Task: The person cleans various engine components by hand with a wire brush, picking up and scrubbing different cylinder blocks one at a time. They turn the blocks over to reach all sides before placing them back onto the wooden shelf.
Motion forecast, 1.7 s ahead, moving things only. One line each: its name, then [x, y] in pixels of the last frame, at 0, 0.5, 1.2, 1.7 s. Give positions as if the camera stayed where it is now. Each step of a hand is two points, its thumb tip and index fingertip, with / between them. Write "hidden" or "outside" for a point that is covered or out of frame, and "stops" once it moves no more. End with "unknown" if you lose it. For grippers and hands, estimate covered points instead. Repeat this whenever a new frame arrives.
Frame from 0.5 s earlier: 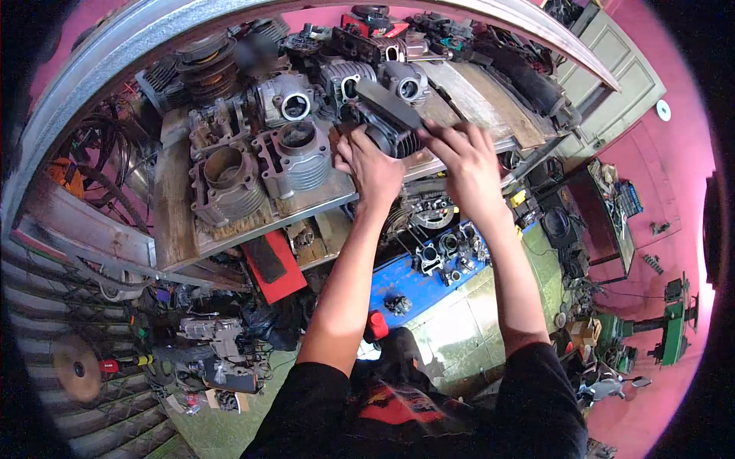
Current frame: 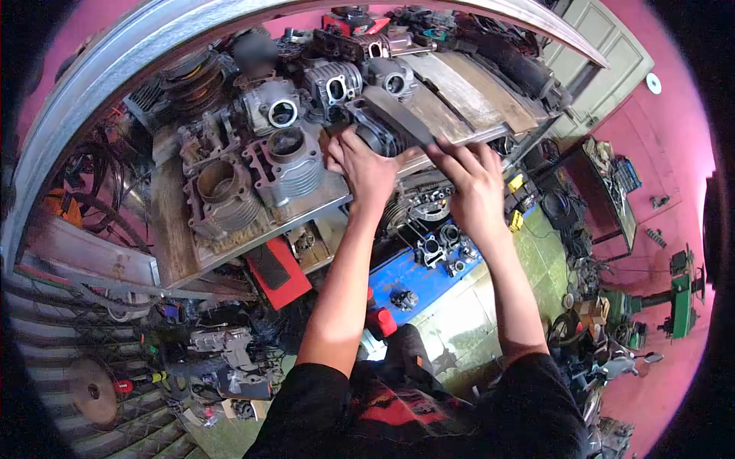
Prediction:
dark finned cylinder block: [373, 127] [377, 124] [382, 125] [396, 120]
long flat metal file: [421, 134] [451, 175] [475, 197] [484, 181]
left hand: [414, 154]/[356, 129] [405, 155]/[352, 128] [393, 161]/[364, 121] [402, 147]/[374, 108]
right hand: [459, 181]/[433, 148] [475, 232]/[465, 194] [491, 245]/[489, 214] [499, 228]/[498, 195]

